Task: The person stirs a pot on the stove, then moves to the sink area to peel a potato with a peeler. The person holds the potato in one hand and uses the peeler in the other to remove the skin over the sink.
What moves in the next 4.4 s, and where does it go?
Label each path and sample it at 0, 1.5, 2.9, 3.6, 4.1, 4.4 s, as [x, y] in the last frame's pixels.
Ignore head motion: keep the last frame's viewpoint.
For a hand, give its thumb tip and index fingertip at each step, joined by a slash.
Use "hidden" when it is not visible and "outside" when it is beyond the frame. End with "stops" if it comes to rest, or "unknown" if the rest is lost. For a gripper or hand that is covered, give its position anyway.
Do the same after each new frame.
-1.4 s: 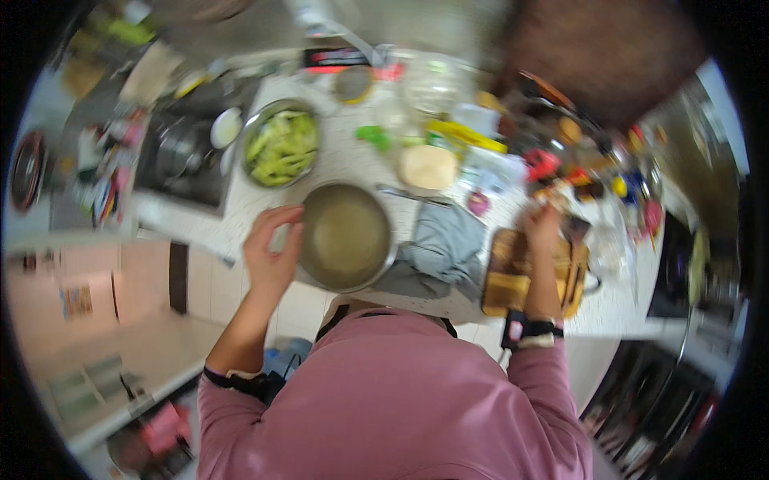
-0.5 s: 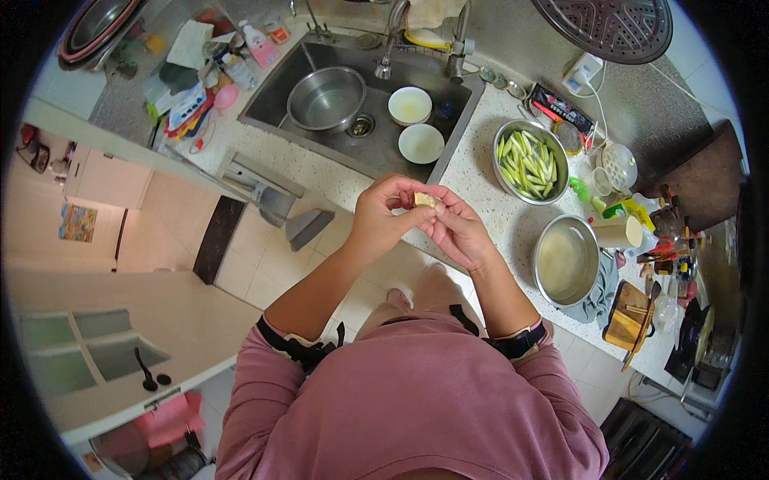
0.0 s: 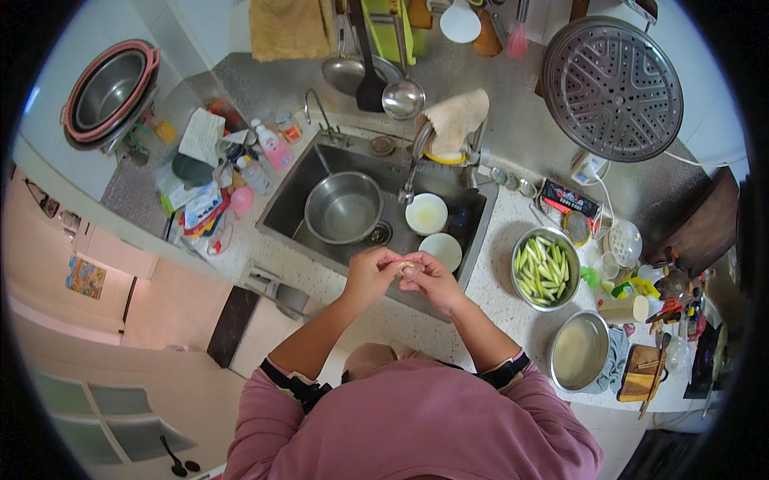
small yellowish piece of ginger or potato: [406, 268] [515, 346] hidden hidden hidden hidden
left hand: [404, 265]/[401, 264] [434, 180]/[442, 173] [461, 294]/[462, 290] [460, 298]/[462, 293] [474, 297]/[476, 293] [468, 298]/[471, 294]
right hand: [409, 271]/[404, 263] [506, 331]/[515, 338] [604, 332]/[605, 328] [606, 335]/[606, 334] [600, 337]/[599, 336] [607, 334]/[609, 330]

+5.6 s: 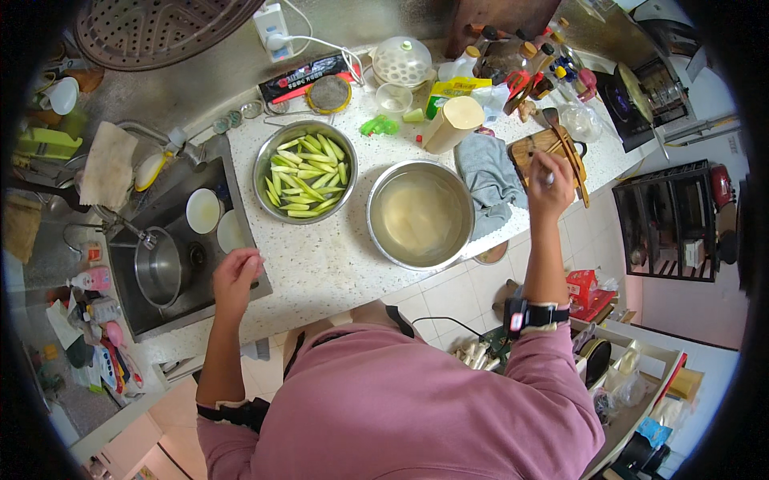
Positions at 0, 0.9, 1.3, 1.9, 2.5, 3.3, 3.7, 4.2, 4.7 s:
small yellowish piece of ginger or potato: hidden [179, 287] [177, 286] [177, 280] [190, 249] [198, 244] [196, 244] [193, 245] [189, 246]
metal vegetable peeler: [548, 179] [166, 264] [152, 264] [177, 264] [177, 247] [185, 239] [181, 242] [168, 252] [175, 245]
metal faucet lever handle: [187, 148] [187, 148] [187, 148] [187, 148] [203, 156] [199, 160] [178, 171] stops
left hand: [256, 259]/[260, 251] [160, 278]/[170, 274] [152, 287]/[158, 279] [180, 288]/[173, 273] [179, 243]/[189, 246] [189, 236]/[199, 236] [189, 246]/[194, 245] [179, 260]/[180, 255] [185, 250]/[187, 247]
right hand: [527, 163]/[530, 153] [184, 284]/[160, 269] [171, 273]/[168, 266] [195, 247]/[201, 223] [218, 164]/[222, 148] [215, 166]/[219, 147] [187, 239]/[191, 233] [193, 233]/[187, 240] [192, 233]/[190, 231]

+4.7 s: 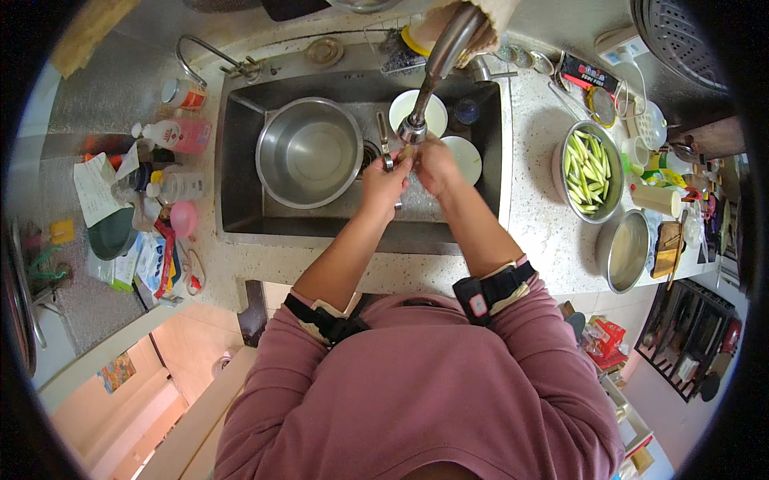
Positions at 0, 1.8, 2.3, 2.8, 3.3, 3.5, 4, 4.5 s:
small yellowish piece of ginger or potato: [407, 154] [442, 205] [449, 188] [450, 189] [437, 211] [445, 201] [444, 193] [449, 195]
metal vegetable peeler: [384, 142] [433, 179] [438, 174] [432, 196] [417, 177] [396, 157] [432, 196] [436, 198]
left hand: [411, 159]/[405, 153] [427, 200]/[434, 183] [422, 199]/[410, 179] [414, 210]/[403, 199] [399, 188]/[387, 183] [383, 178]/[374, 174] [413, 212]/[400, 206] [413, 213]/[403, 204]
right hand: [416, 139]/[407, 134] [464, 193]/[439, 196] [460, 193]/[454, 174] [455, 201]/[457, 183] [448, 216]/[450, 202] [454, 213]/[450, 187] [454, 203]/[450, 186] [453, 204]/[458, 192]

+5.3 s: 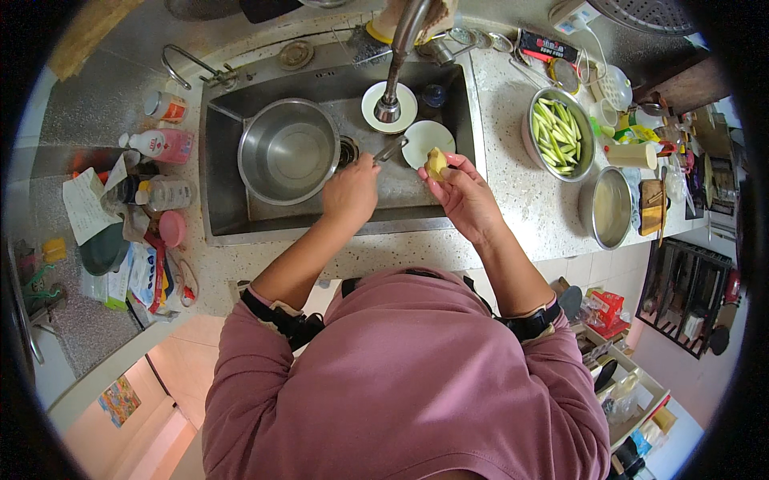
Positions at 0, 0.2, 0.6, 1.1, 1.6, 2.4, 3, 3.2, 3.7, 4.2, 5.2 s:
small yellowish piece of ginger or potato: [436, 163] [431, 161] [426, 173] [428, 159] [427, 174] [421, 162] [422, 164] [423, 162] [425, 167] [424, 176] [423, 161]
metal vegetable peeler: [389, 150] [417, 159] [390, 149] [413, 160] [399, 151] [404, 166] [375, 149] [397, 135] [417, 156] [404, 154] [400, 155]
left hand: [378, 169]/[367, 170] [398, 176]/[386, 171] [378, 169]/[366, 166] [398, 178]/[387, 175] [384, 172]/[373, 170] [389, 180]/[379, 173] [368, 166]/[360, 162] [399, 167]/[396, 159] [411, 174]/[407, 163] [384, 166]/[375, 162] [387, 177]/[378, 175]
right hand: [443, 170]/[443, 156] [439, 170]/[439, 154] [435, 179]/[436, 160] [438, 161]/[436, 154] [434, 173]/[433, 164] [433, 166]/[430, 156] [431, 172]/[425, 157] [435, 170]/[428, 152] [433, 169]/[434, 157] [430, 176]/[435, 165] [432, 167]/[428, 152]

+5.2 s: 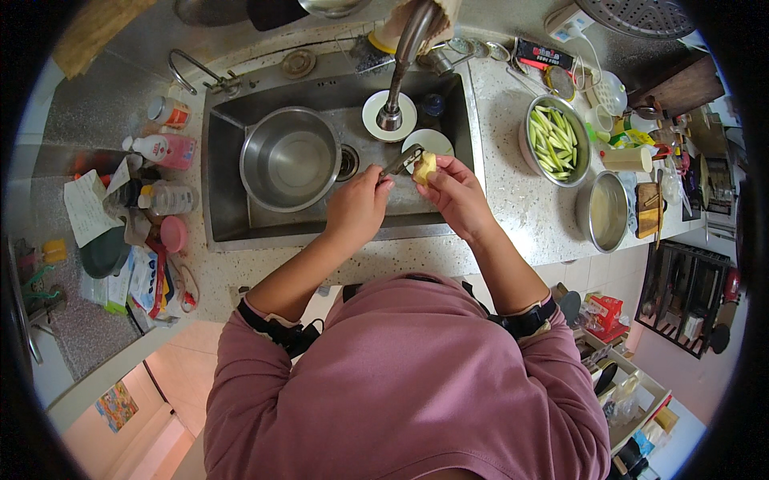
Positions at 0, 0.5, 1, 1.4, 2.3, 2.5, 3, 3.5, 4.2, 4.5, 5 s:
small yellowish piece of ginger or potato: [424, 168] [420, 170] [420, 176] [420, 171] [425, 178] [420, 186] [414, 172] [419, 174] [409, 185] [416, 172] [418, 159]
metal vegetable peeler: [401, 162] [405, 173] [381, 150] [406, 169] [411, 171] [407, 161] [392, 150] [405, 169] [400, 165] [367, 147] [403, 164]
left hand: [389, 183]/[380, 182] [389, 189]/[378, 183] [378, 172]/[367, 172] [391, 187]/[381, 181] [397, 187]/[386, 181] [392, 180]/[382, 178] [403, 180]/[398, 167] [390, 186]/[382, 181] [381, 185]/[372, 180] [361, 170]/[353, 165] [392, 188]/[382, 184]
right hand: [433, 174]/[429, 160] [429, 173]/[427, 163] [428, 175]/[428, 169] [430, 171]/[427, 164] [434, 174]/[436, 169] [426, 184]/[425, 179] [427, 176]/[417, 166] [429, 172]/[418, 162] [419, 184]/[411, 176] [425, 173]/[412, 165] [421, 169]/[422, 153]

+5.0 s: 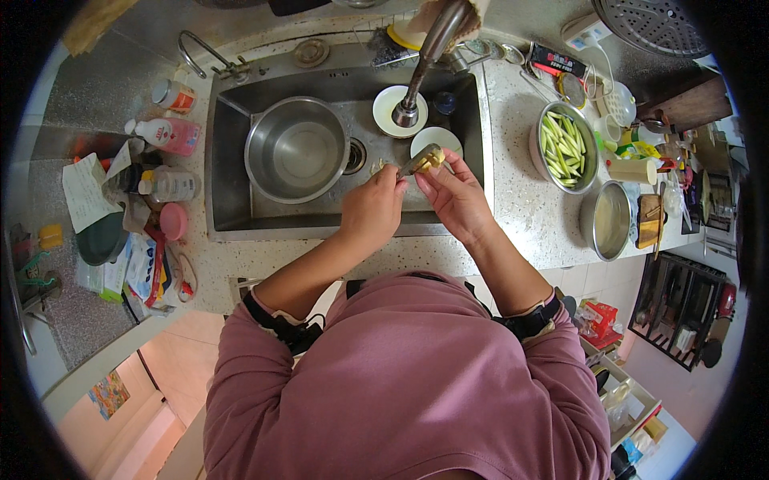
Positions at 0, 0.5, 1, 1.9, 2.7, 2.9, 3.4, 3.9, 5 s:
small yellowish piece of ginger or potato: [433, 157] [433, 169] [436, 167] [431, 158] [424, 170] [424, 169] [432, 162] [428, 164] [423, 176]
metal vegetable peeler: [417, 162] [421, 168] [424, 161] [423, 160] [420, 173] [419, 169] [382, 138] [420, 153] [411, 166]
left hand: [404, 186]/[394, 181] [404, 188]/[394, 182] [407, 184]/[397, 179] [406, 178]/[395, 169] [398, 184]/[388, 177] [398, 183]/[387, 177] [373, 159]/[363, 159] [410, 174]/[399, 171] [393, 182]/[380, 175]
right hand: [435, 168]/[437, 151] [438, 170]/[437, 156] [439, 170]/[443, 160] [444, 161]/[442, 151] [438, 166]/[428, 159] [437, 165]/[428, 160] [442, 163]/[441, 155] [428, 171]/[437, 160] [435, 171]/[426, 165]

